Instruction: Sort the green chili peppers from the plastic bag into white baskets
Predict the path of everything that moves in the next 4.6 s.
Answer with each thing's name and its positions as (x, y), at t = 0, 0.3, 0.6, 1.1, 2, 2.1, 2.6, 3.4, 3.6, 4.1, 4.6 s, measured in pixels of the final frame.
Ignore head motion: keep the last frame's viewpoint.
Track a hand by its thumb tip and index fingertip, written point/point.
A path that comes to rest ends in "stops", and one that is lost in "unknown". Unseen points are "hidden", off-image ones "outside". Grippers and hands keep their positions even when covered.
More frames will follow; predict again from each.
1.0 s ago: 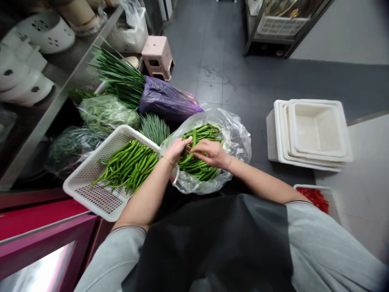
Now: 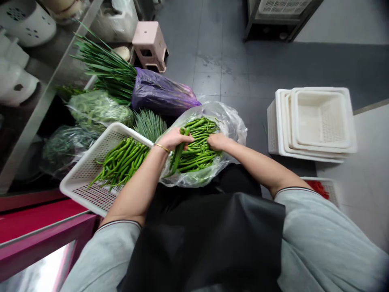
bunch of green chili peppers: (180, 148) (189, 145) (186, 136) (186, 140) (192, 152) (191, 144) (199, 131) (198, 130) (194, 137) (196, 130) (191, 132)
left hand: (196, 140)/(193, 139) (199, 140)/(202, 137) (196, 135)/(197, 130) (200, 141)/(199, 137) (203, 158)/(202, 152) (201, 148)/(202, 142) (200, 134)/(201, 131) (200, 134)/(202, 127) (203, 140)/(204, 132) (201, 132)/(201, 127) (199, 131)/(199, 122)
right hand: (211, 142)/(210, 142) (210, 150)/(210, 144) (207, 135)/(207, 131) (204, 134)/(205, 137) (208, 154)/(218, 161) (204, 151)/(216, 157) (205, 134)/(208, 137) (206, 134)/(208, 135) (207, 128)/(206, 136) (206, 128)/(206, 130) (212, 140)/(214, 137)

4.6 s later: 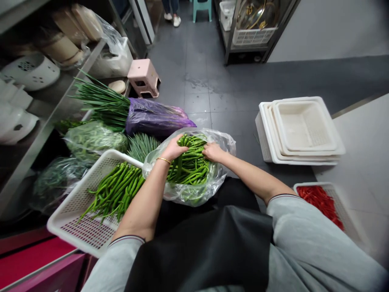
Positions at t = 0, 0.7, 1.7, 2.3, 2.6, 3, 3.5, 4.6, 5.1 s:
bunch of green chili peppers: (181, 152) (170, 147) (95, 181) (119, 210) (109, 220) stops
left hand: (189, 149)/(188, 140) (182, 141)/(178, 133) outside (116, 217)/(115, 209) (117, 193)/(122, 183) (192, 155)/(193, 154) (184, 147)/(185, 149) (189, 176)/(192, 174) (175, 201)/(186, 192)
right hand: (204, 156)/(206, 152) (194, 136)/(195, 127) (103, 182)/(100, 179) (102, 183)/(92, 176) (196, 147)/(200, 147) (196, 156)/(198, 153) (199, 133)/(199, 142) (203, 172)/(206, 167) (208, 162)/(211, 159)

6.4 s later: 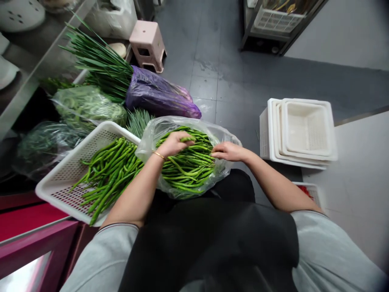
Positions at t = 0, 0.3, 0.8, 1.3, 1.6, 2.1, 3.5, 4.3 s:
bunch of green chili peppers: (185, 140) (155, 117) (185, 138) (194, 145) (197, 149) (182, 141) (192, 150) (194, 154)
left hand: (195, 144)/(194, 144) (177, 121)/(177, 122) (192, 139)/(191, 141) (196, 149)/(196, 149) (199, 151)/(196, 153) (192, 149)/(189, 143) (194, 155)/(195, 153) (195, 158)/(195, 157)
right hand: (208, 157)/(209, 157) (203, 148)/(206, 148) (206, 154)/(209, 155) (205, 152)/(209, 151) (200, 153)/(205, 156) (202, 169)/(202, 169) (203, 153)/(205, 152) (201, 150)/(204, 153)

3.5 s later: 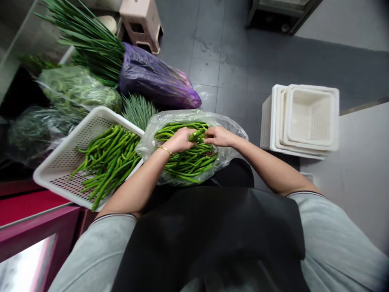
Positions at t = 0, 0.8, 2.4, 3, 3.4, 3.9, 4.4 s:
bunch of green chili peppers: (193, 138) (194, 142) (195, 131) (195, 145) (194, 138) (194, 141) (185, 131)
left hand: (195, 144)/(195, 141) (195, 147)/(196, 146) (199, 141)/(200, 135) (192, 147)/(193, 146) (194, 144)/(195, 141) (192, 147)/(194, 143) (194, 138)/(195, 129)
right hand: (204, 141)/(206, 141) (202, 139)/(205, 142) (204, 139)/(210, 140) (200, 146)/(201, 145) (202, 134)/(206, 142) (206, 147)/(209, 150) (200, 132)/(204, 143)

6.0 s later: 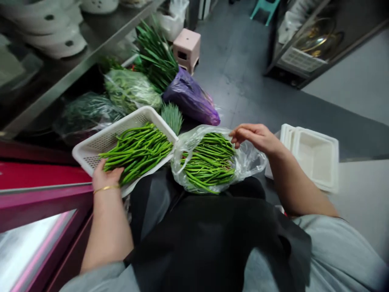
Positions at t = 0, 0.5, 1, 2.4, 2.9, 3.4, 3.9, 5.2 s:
clear plastic bag of green chilies: (213, 159) (213, 159) (215, 152) (248, 158) stops
bunch of green chili peppers: hidden hidden hidden (219, 140) (222, 141) (220, 136) (231, 142) (223, 146)
right hand: (233, 132)/(226, 137) (222, 165)/(219, 162) (224, 155)/(228, 158) (220, 156)/(227, 160) (251, 137)/(241, 144) (212, 158)/(217, 159) (230, 151)/(235, 157) (230, 150)/(227, 156)

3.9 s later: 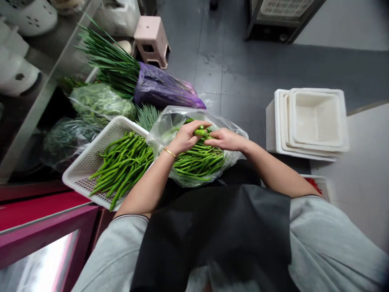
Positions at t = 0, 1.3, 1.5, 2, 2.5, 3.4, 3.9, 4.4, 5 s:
bunch of green chili peppers: (199, 132) (197, 138) (199, 135) (193, 132) (197, 138) (198, 136) (189, 136) (185, 130) (194, 136)
left hand: (207, 135)/(211, 129) (200, 142)/(198, 144) (201, 139)/(199, 139) (196, 137)/(195, 134) (199, 142)/(198, 140) (198, 142)/(202, 135) (195, 141)/(193, 139) (194, 135)/(190, 133) (197, 143)/(196, 141)
right hand: (203, 142)/(212, 146) (205, 140)/(207, 147) (207, 147)/(207, 146) (205, 148)/(206, 146) (206, 139)/(208, 145) (205, 139)/(208, 137) (209, 146)/(210, 146) (212, 145)/(212, 146) (213, 128)/(211, 138)

